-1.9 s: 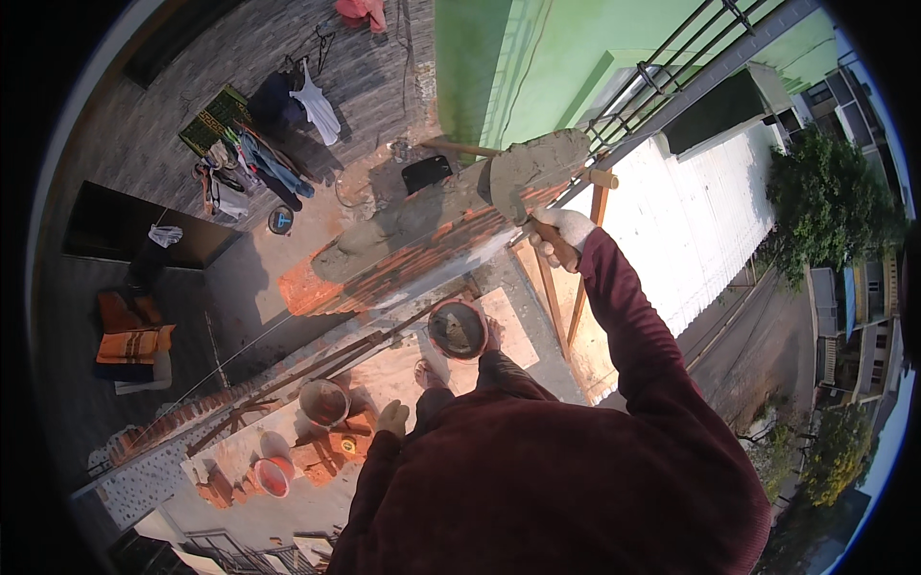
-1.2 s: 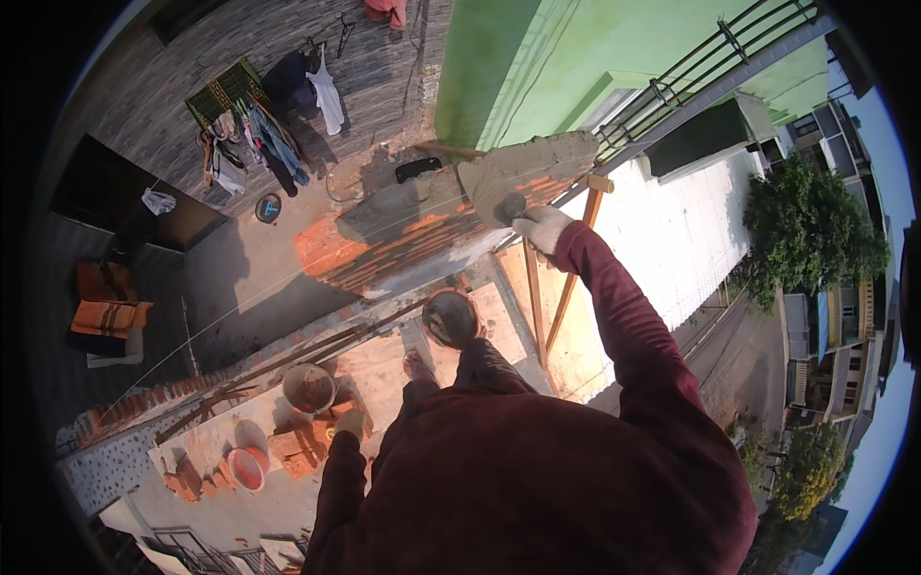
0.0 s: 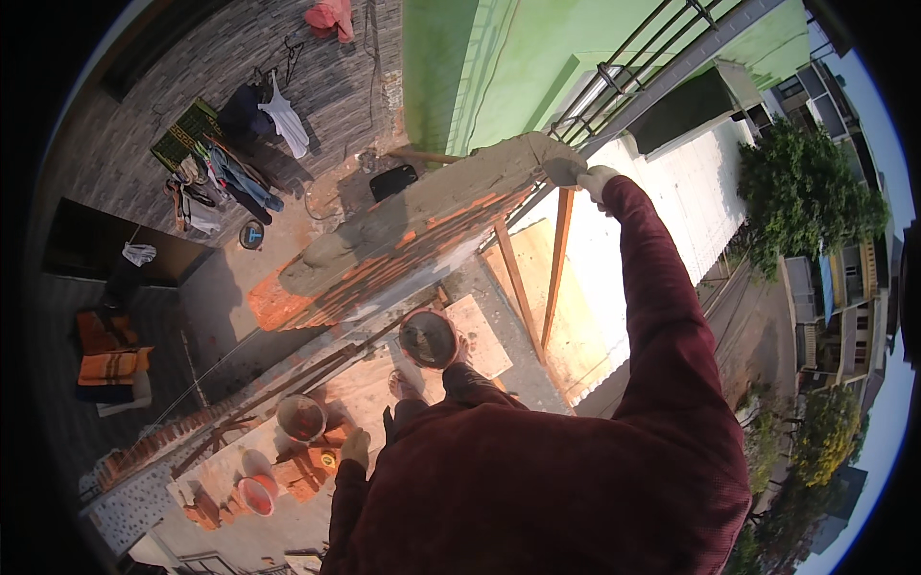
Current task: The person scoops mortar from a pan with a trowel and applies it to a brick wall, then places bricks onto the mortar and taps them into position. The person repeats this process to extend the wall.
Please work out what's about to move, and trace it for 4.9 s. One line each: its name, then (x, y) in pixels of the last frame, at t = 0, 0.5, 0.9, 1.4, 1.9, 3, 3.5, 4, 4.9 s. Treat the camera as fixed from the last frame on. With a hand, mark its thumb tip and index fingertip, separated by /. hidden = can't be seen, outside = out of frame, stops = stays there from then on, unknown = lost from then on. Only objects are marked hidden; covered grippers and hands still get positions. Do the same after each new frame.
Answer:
steel trowel with wooden handle: (564, 171) (531, 168) (545, 108) (460, 173) (550, 234) (451, 246) (438, 248) (405, 292) (427, 366)
left hand: (365, 432)/(362, 427) (371, 431)/(369, 427) (375, 439)/(370, 434) (374, 441)/(370, 434) (358, 453)/(356, 449) (408, 448)/(399, 445) (422, 441)/(412, 437) (405, 443)/(394, 442) (333, 452)/(326, 460)
right hand: (580, 176)/(588, 190) (549, 179)/(549, 198) (568, 131)/(572, 128) (496, 173)/(491, 166) (555, 254)/(543, 267) (446, 284)/(440, 284) (438, 298)/(435, 291) (418, 338)/(416, 329) (442, 380)/(450, 383)

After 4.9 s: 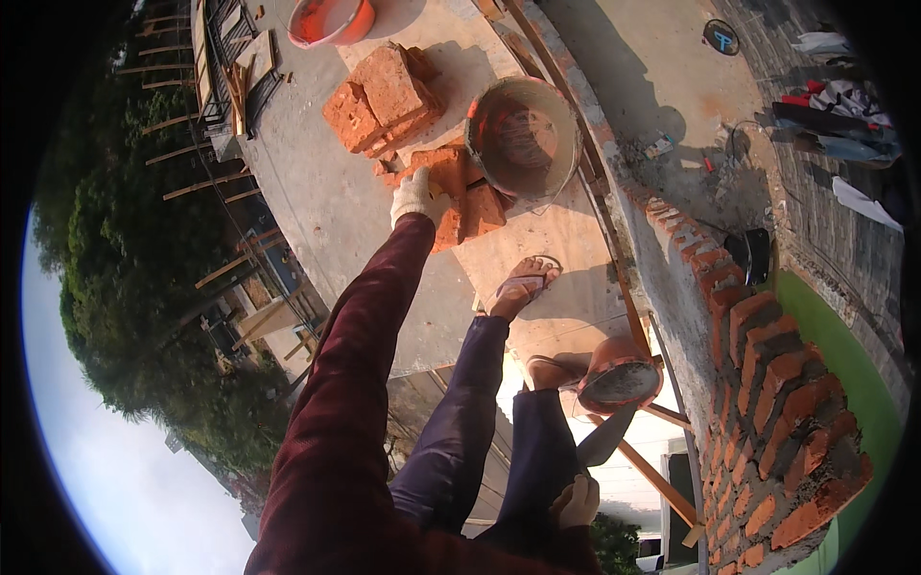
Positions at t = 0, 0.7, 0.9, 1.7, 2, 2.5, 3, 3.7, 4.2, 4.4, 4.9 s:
steel trowel with wooden handle: (602, 443) (592, 445) (590, 446) outside outside outside outside outside (470, 538) (452, 515) (483, 509)
red clay brick: (440, 170) (437, 174) (427, 174) outside outside outside outside outside (733, 570) (735, 568) (735, 563)
left hand: (443, 190)/(424, 166) (474, 203)/(410, 166) (453, 196)/(407, 169) outside unknown
right hand: (582, 477)/(575, 480) (574, 478)/(566, 479) (569, 481)/(565, 480) outside outside outside outside outside (462, 536)/(453, 526) (441, 513)/(430, 501) (466, 512)/(455, 500)

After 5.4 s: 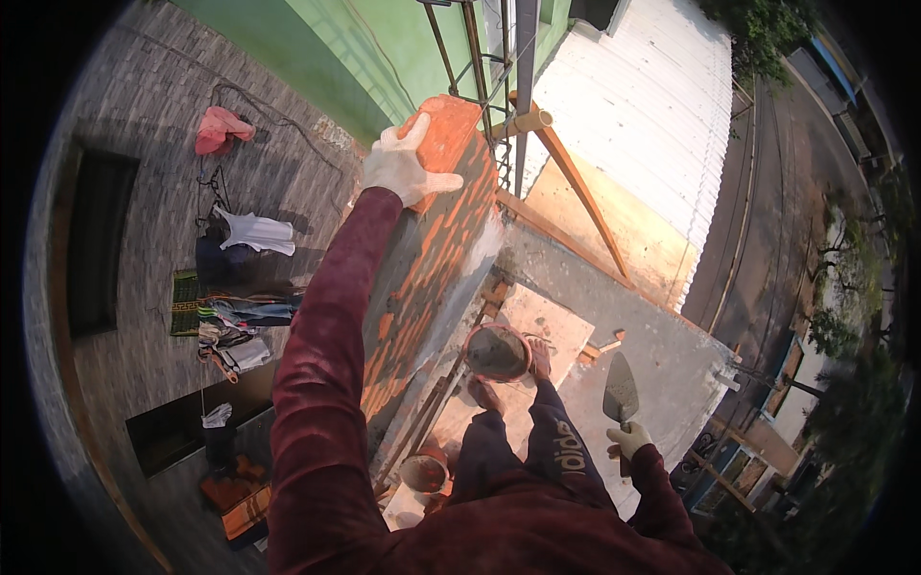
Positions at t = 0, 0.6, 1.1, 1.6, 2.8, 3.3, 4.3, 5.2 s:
steel trowel with wooden handle: (620, 394) (486, 93) (445, 87) (435, 108) hidden (490, 226) (441, 290) (513, 369)
left hand: (455, 181)/(423, 116) (435, 164)/(414, 122) (446, 162)/(423, 118) (419, 175)/(396, 136) (426, 179)/(401, 137) (416, 178)/(407, 135) (316, 291)/(311, 242) (498, 474)/(479, 487)
right hand: (609, 432)/(614, 435) (542, 186)/(543, 138) (486, 130)/(493, 110) (457, 139)/(462, 111) (464, 128)/(463, 122) (507, 226)/(482, 238) (464, 330)/(453, 340) (546, 390)/(549, 382)

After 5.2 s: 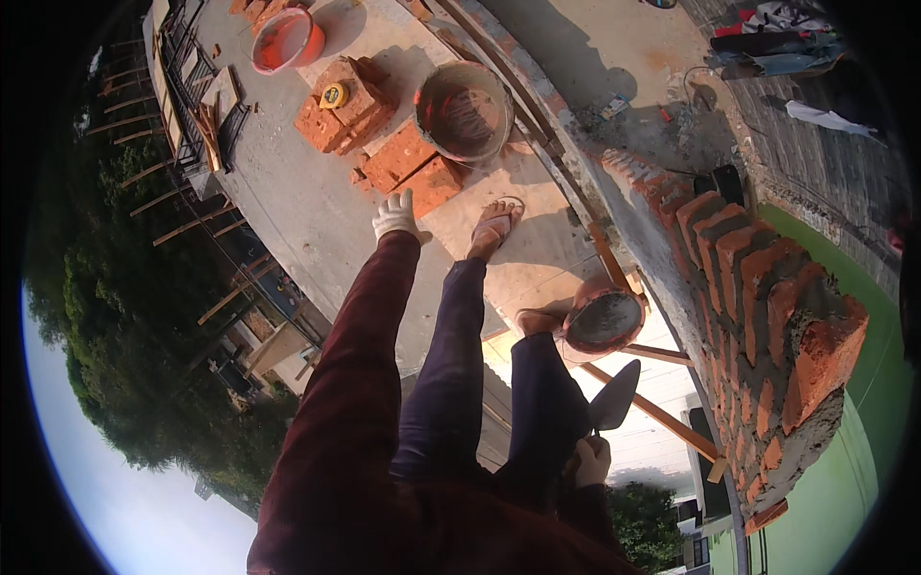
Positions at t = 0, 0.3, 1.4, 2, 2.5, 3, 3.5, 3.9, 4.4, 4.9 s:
steel trowel with wooden handle: (612, 402) (614, 403) (698, 423) (753, 553) outside (474, 498) (515, 504) (666, 549) (783, 523) (787, 525)
red clay brick: (399, 157) (399, 157) (501, 340) (704, 330) (809, 441) (789, 422) (784, 422) (782, 431) stops
left hand: (428, 238)/(405, 189) (435, 212)/(417, 167) (462, 330)/(507, 311) outside/(755, 508) (774, 553)/(822, 519) (773, 481)/(808, 464) (769, 479)/(805, 465) (766, 483)/(804, 471) (773, 473)/(804, 463) (772, 470)/(805, 461)
right hand: (580, 442)/(584, 443) (589, 444)/(595, 444) (557, 519)/(589, 483) outside/(677, 566) outside/(632, 566) (467, 494)/(458, 489) (494, 502)/(484, 499) (609, 568)/(623, 552) (745, 531)/(757, 526) (752, 534)/(760, 525)

